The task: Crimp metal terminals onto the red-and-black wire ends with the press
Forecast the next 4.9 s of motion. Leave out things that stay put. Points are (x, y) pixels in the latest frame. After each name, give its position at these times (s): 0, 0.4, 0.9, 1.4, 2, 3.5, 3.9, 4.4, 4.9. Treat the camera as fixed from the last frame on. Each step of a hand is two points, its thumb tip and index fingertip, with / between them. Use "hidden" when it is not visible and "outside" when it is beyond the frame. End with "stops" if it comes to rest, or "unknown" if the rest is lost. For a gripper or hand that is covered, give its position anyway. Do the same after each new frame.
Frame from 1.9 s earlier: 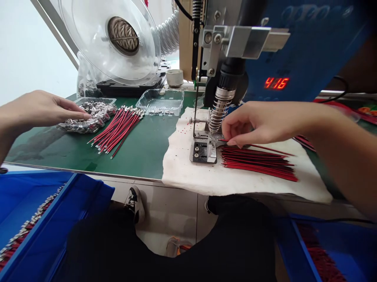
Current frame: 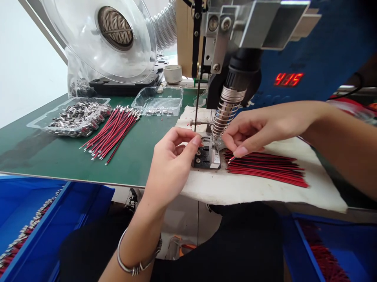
red-and-black wire: (232, 159) (220, 143) (220, 146) stops
small metal terminal: (201, 139) (206, 140) (210, 142) (211, 142) (211, 144) stops
left hand: (215, 135)/(199, 141) (217, 139)/(203, 143) (215, 143)/(206, 145) (215, 142)/(207, 144) stops
right hand: (228, 166)/(246, 156) (222, 150)/(233, 146) (218, 148)/(233, 151) (219, 145)/(232, 150) (218, 147)/(228, 153) stops

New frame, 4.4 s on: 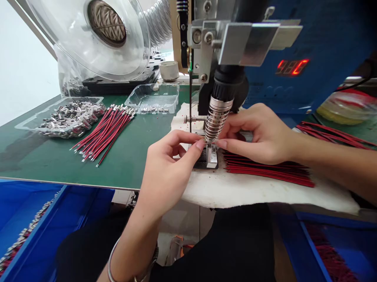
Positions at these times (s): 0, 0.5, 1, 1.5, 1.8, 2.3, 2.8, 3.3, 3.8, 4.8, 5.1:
left hand: (206, 139)/(204, 145) (208, 139)/(204, 145) (208, 139)/(204, 145) (208, 142)/(205, 145) (209, 139)/(204, 145) (209, 142)/(204, 149) (209, 142)/(205, 148) (207, 143)/(205, 148) (205, 143)/(203, 148) (193, 133)/(195, 158) (193, 134)/(194, 159)
right hand: (212, 144)/(224, 150) (213, 144)/(226, 150) (213, 143)/(224, 150) (217, 143)/(221, 152) (218, 144)/(223, 149) (218, 141)/(223, 149) (222, 142)/(225, 153) stops

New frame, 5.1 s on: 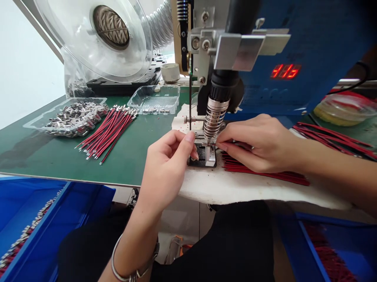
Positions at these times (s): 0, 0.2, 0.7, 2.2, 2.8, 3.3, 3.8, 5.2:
red-and-black wire: (215, 144) (215, 144) (217, 144) (222, 138) (222, 136) (222, 137) (222, 141) (139, 141)
small metal terminal: (207, 144) (207, 144) (208, 145) (206, 138) (206, 136) (206, 136) (206, 140) (139, 101)
left hand: (192, 134)/(194, 157) (193, 133)/(195, 156) (195, 132)/(194, 157) (199, 132)/(194, 159) (194, 133)/(195, 158) (193, 135)/(194, 159) (193, 130)/(194, 156) (144, 147)/(147, 147)
right hand: (220, 143)/(223, 153) (220, 143)/(223, 153) (219, 142)/(221, 150) (218, 137)/(217, 145) (221, 134)/(220, 144) (221, 133)/(221, 143) (219, 137)/(219, 146) (228, 155)/(239, 155)

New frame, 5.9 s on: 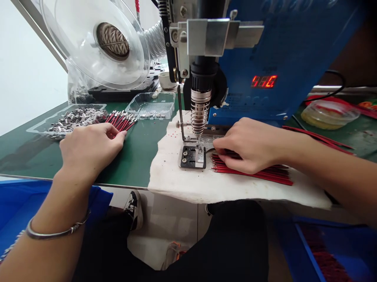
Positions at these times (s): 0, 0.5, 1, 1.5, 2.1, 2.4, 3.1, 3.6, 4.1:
red-and-black wire: hidden hidden hidden hidden hidden (221, 149) (205, 149) (202, 147) (202, 147)
small metal terminal: hidden hidden hidden hidden hidden hidden (92, 100) (181, 133) (192, 139)
right hand: (221, 156)/(228, 158) (220, 156)/(228, 159) (219, 156)/(228, 160) (215, 156)/(228, 158) (218, 152)/(226, 160) (215, 148)/(221, 156) (205, 147)/(214, 153) (201, 149)/(209, 154) (204, 146)/(213, 154)

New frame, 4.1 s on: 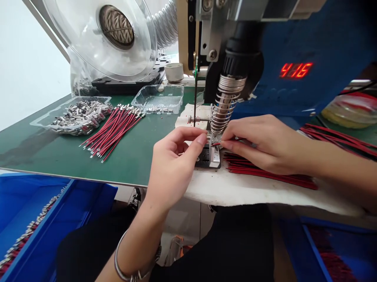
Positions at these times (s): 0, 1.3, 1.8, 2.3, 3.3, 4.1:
left hand: (223, 135)/(207, 138) (210, 139)/(210, 142) (210, 139)/(210, 142) (213, 143)/(209, 142) (210, 140)/(210, 143) (211, 138)/(209, 143)

